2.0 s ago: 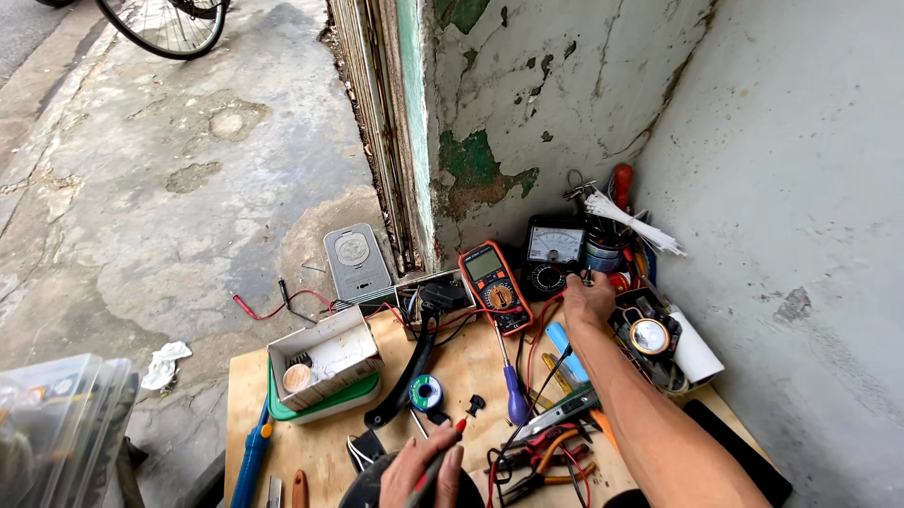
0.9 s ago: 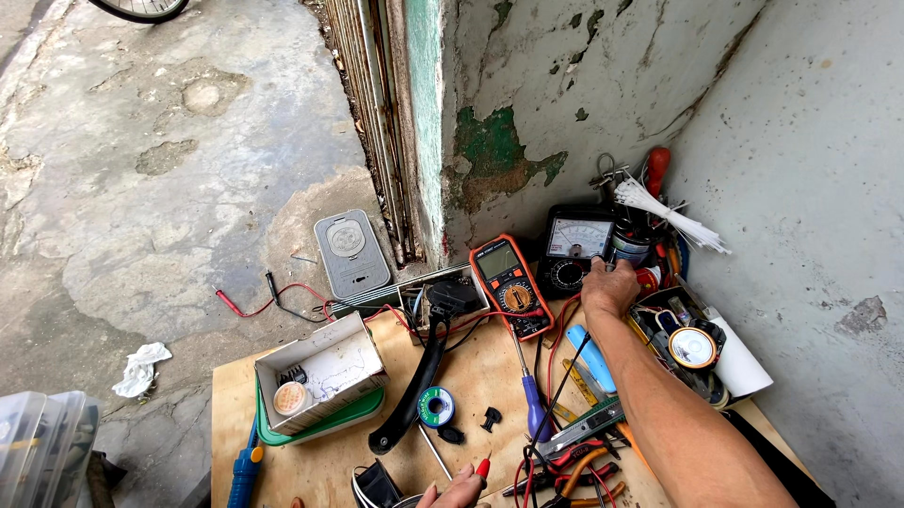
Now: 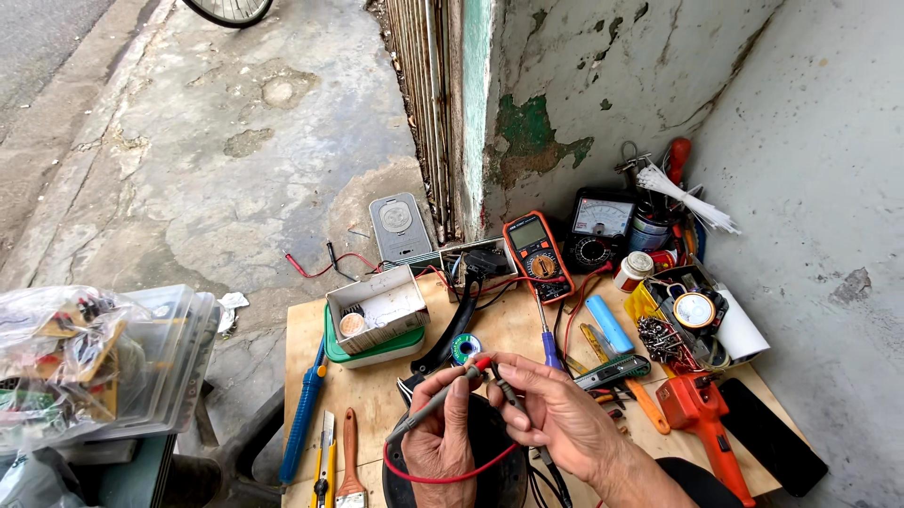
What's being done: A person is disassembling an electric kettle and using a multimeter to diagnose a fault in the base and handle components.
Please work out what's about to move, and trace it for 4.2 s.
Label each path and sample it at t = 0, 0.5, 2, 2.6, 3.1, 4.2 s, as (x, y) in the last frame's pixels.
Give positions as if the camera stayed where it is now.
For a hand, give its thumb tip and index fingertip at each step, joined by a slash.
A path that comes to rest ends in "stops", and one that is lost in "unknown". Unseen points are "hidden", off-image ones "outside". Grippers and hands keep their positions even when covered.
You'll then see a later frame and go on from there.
red-tipped multimeter probe: (436, 401) (428, 404) (430, 400) (478, 402) (472, 415) (471, 409)
black-tipped multimeter probe: (513, 399) (514, 403) (536, 381) (630, 246) (628, 253) (623, 254)
left hand: (461, 385)/(465, 372) (451, 389)/(455, 375) (452, 381)/(450, 370) (484, 408)/(487, 386) (477, 428)/(478, 402) (477, 420)/(480, 394)
right hand: (501, 373)/(479, 359) (503, 372)/(477, 362) (529, 339)/(504, 343) (612, 247)/(636, 234) (611, 254)/(628, 236) (612, 250)/(625, 242)

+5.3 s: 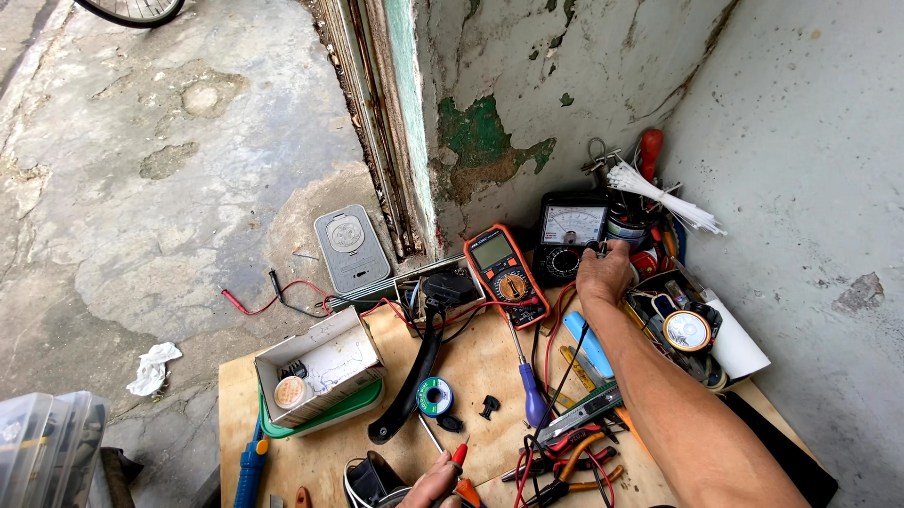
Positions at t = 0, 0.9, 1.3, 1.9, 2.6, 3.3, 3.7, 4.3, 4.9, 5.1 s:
red-tipped multimeter probe: (452, 470) outside outside outside outside outside outside outside outside outside
black-tipped multimeter probe: (602, 250) (582, 273) (526, 504) outside outside outside outside outside outside outside
left hand: (457, 494)/(455, 459) (435, 499)/(431, 462) outside/(426, 491) outside/(428, 500) outside/(426, 496) outside/(420, 494) outside/(411, 500) outside outside outside
right hand: (589, 252)/(604, 245) (582, 251)/(565, 277) (493, 460)/(459, 449) (486, 491)/(449, 468) (488, 483)/(453, 462) (487, 488)/(454, 466) (499, 466)/(464, 475) outside/(536, 487) outside outside

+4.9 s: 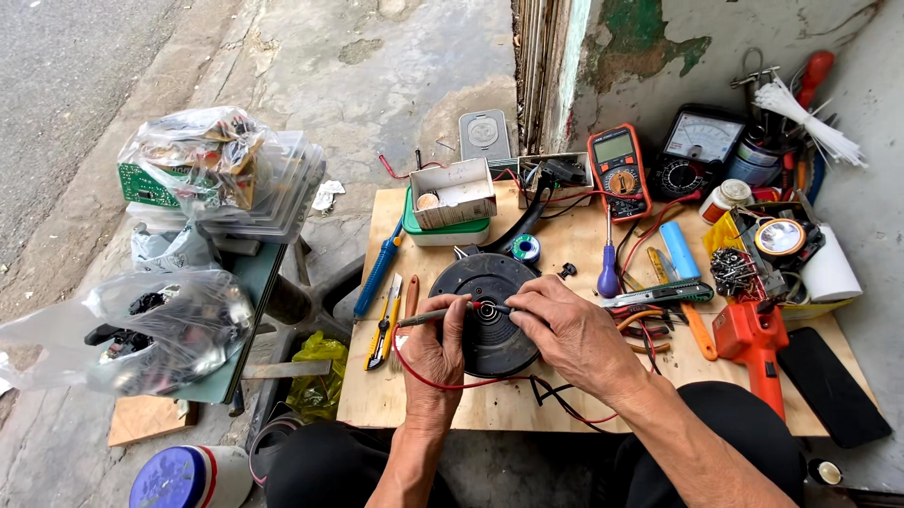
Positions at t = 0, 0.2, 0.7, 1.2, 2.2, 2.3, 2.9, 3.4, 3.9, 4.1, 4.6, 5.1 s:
right hand: (516, 315)/(509, 302) (515, 312)/(509, 300) (516, 320)/(509, 314) (511, 316)/(511, 321) stops

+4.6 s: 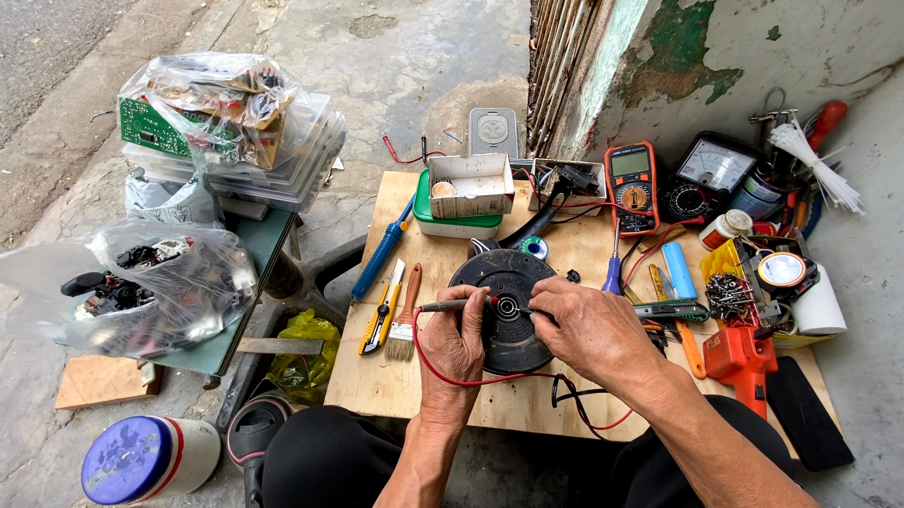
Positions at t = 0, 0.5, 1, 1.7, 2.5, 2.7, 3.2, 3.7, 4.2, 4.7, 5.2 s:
black-tipped multimeter probe: (534, 312) (534, 311) (536, 312) (532, 311) (543, 305) (543, 308) (597, 335) (614, 260) (618, 309) (578, 329) (581, 328)
right hand: (534, 316)/(534, 319) (534, 315)/(535, 319) (535, 316)/(534, 309) (535, 313)/(534, 315) (536, 304)/(532, 305) (535, 309)/(530, 307) (586, 302)/(567, 279) (614, 292)/(613, 214) (576, 291)/(569, 272) (542, 321)/(536, 315) (543, 322)/(537, 317)

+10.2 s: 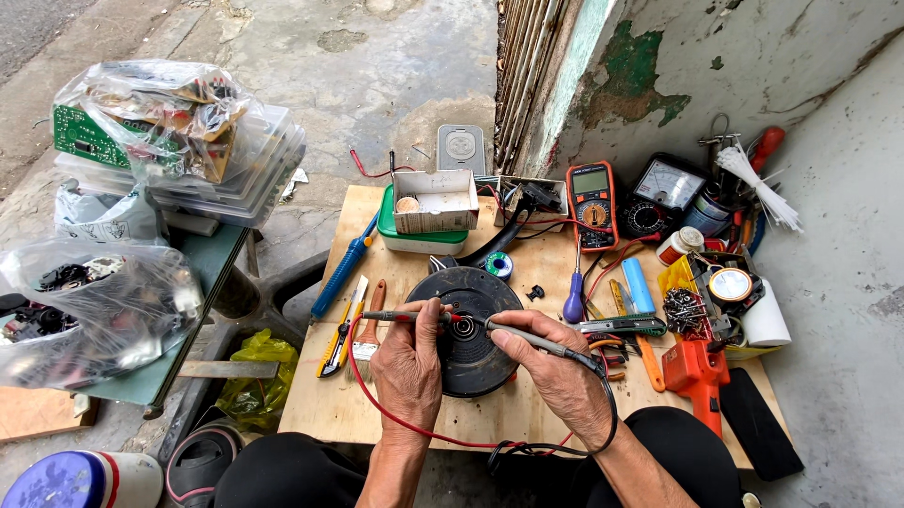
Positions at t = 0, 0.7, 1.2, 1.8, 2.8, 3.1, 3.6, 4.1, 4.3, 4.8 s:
red-tipped multimeter probe: (410, 316) (405, 317) (560, 358) (606, 309) (599, 295) stops
black-tipped multimeter probe: (537, 341) (573, 330) (608, 334) (623, 292) (613, 304) stops
steel electric kettle with black base: (465, 330) (465, 330) (465, 330) (472, 335) (466, 348) (455, 338) (458, 328) (444, 312) stops
curved black kettle handle cover: (506, 234) (506, 234) (506, 234) (506, 234) (506, 234) (506, 234) (506, 234) (506, 234) (502, 225) (590, 182)
left hand: (432, 308)/(439, 310) (423, 308)/(435, 302) (550, 364)/(549, 296) (434, 302)/(396, 293) (409, 316)/(391, 277) (395, 317)/(380, 286) (409, 311)/(393, 288) (411, 311)/(398, 283) (412, 313)/(399, 286) (409, 300)/(400, 276)
right hand: (497, 337)/(490, 323) (540, 308)/(528, 299) (562, 327)/(557, 309) (635, 300)/(631, 267) (501, 299)/(471, 299) (483, 299)/(474, 276) (478, 264)/(457, 270) (516, 221)/(526, 226) (518, 218)/(520, 226) (576, 157)/(564, 147)

